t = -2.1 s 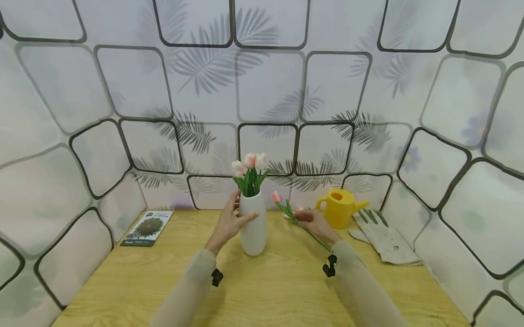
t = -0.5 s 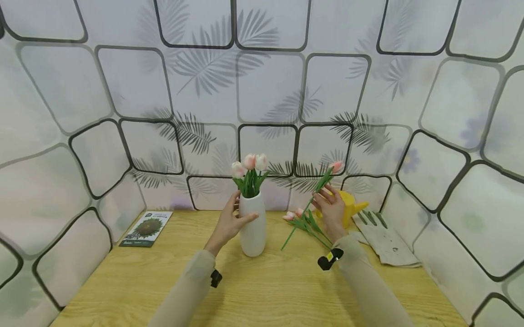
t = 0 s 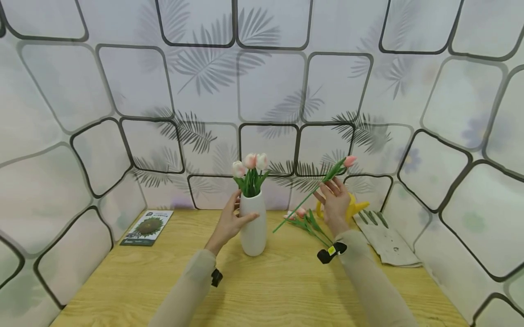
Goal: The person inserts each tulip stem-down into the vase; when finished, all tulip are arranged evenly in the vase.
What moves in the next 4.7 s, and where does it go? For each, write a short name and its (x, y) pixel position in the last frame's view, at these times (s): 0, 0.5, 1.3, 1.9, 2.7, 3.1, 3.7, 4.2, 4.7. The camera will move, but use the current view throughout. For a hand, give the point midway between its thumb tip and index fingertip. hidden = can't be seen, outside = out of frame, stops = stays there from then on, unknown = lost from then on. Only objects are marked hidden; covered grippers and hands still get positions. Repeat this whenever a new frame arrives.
pink tulip: (319, 186) (318, 177) (314, 153) (305, 148) (287, 153) (276, 160) (267, 172) (263, 177) (262, 178)
right hand: (326, 179) (326, 169) (316, 149) (304, 144) (283, 154) (274, 162) (265, 173) (260, 180) (258, 181)

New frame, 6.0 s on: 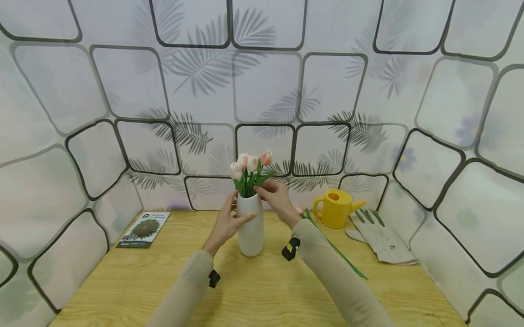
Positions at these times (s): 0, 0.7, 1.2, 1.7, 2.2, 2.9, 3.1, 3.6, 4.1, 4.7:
pale pink and white tulip: (302, 225) (302, 225) (302, 225) (302, 225) (302, 225) (309, 233) (310, 233) (308, 232) (309, 222) (312, 209)
right hand: (254, 185) (262, 194) (275, 208) (293, 216) (305, 225) (306, 235) (306, 237) (303, 229) (305, 213) (307, 200)

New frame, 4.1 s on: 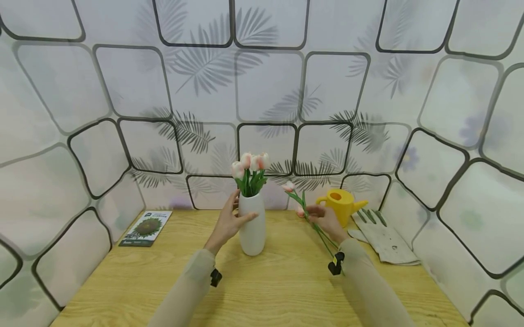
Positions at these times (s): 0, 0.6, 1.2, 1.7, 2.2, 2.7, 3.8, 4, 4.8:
pale pink and white tulip: (309, 217) (311, 204) (314, 197) (317, 190) (321, 186) (318, 176) (311, 157) (304, 157) (282, 158)
right hand: (307, 213) (309, 199) (314, 193) (317, 187) (322, 181) (320, 171) (310, 156) (303, 156) (278, 160)

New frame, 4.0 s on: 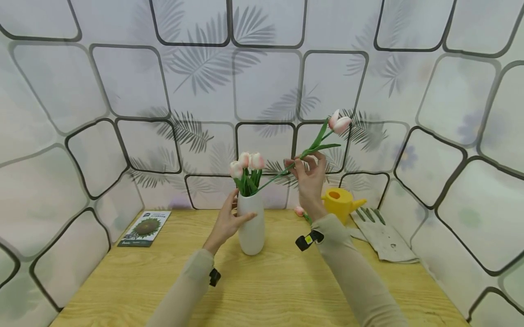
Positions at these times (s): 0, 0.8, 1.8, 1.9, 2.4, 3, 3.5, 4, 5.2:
pale pink and white tulip: (302, 156) (281, 157) (262, 173) (262, 173) (258, 176) stops
right hand: (302, 154) (277, 159) (259, 178) (258, 178) (256, 184) (257, 182) (257, 185) (268, 192) (308, 216)

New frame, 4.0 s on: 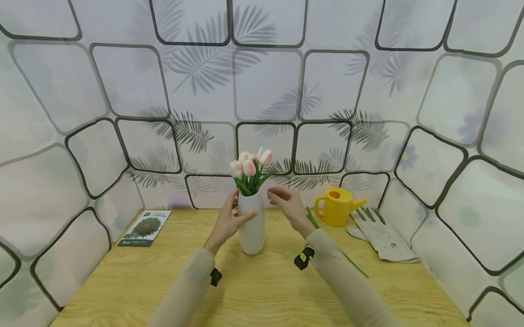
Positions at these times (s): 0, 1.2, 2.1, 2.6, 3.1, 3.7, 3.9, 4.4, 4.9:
pink and white tulip: (316, 225) (316, 225) (316, 225) (319, 233) (317, 231) (313, 214) (313, 207) (313, 192) (314, 188)
right hand: (268, 192) (309, 216) (317, 231) (315, 232) (314, 229) (311, 207) (312, 200) (315, 187) (315, 185)

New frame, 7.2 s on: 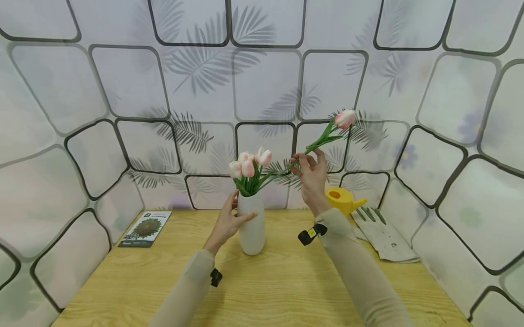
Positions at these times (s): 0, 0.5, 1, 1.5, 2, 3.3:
pink and white tulip: (305, 153) (298, 150) (292, 148) (278, 153) (269, 168) (256, 181)
right hand: (304, 150) (295, 148) (289, 145) (274, 155) (263, 172) (256, 186)

